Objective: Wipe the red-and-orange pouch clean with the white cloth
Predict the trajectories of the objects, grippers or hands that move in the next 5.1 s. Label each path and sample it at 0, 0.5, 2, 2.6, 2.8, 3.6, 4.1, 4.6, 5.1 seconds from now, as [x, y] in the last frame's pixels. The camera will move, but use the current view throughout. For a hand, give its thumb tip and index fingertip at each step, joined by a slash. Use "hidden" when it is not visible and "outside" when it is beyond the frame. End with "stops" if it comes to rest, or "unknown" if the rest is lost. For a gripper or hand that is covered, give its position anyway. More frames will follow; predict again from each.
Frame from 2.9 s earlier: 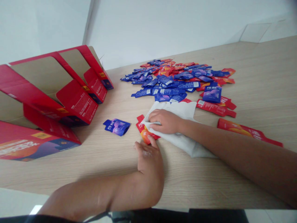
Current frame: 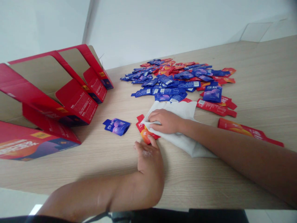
right hand: [151, 127]/[150, 127] [151, 126]/[151, 127] [149, 127]/[152, 129] [150, 127]/[152, 128] [150, 129]/[154, 131] stops

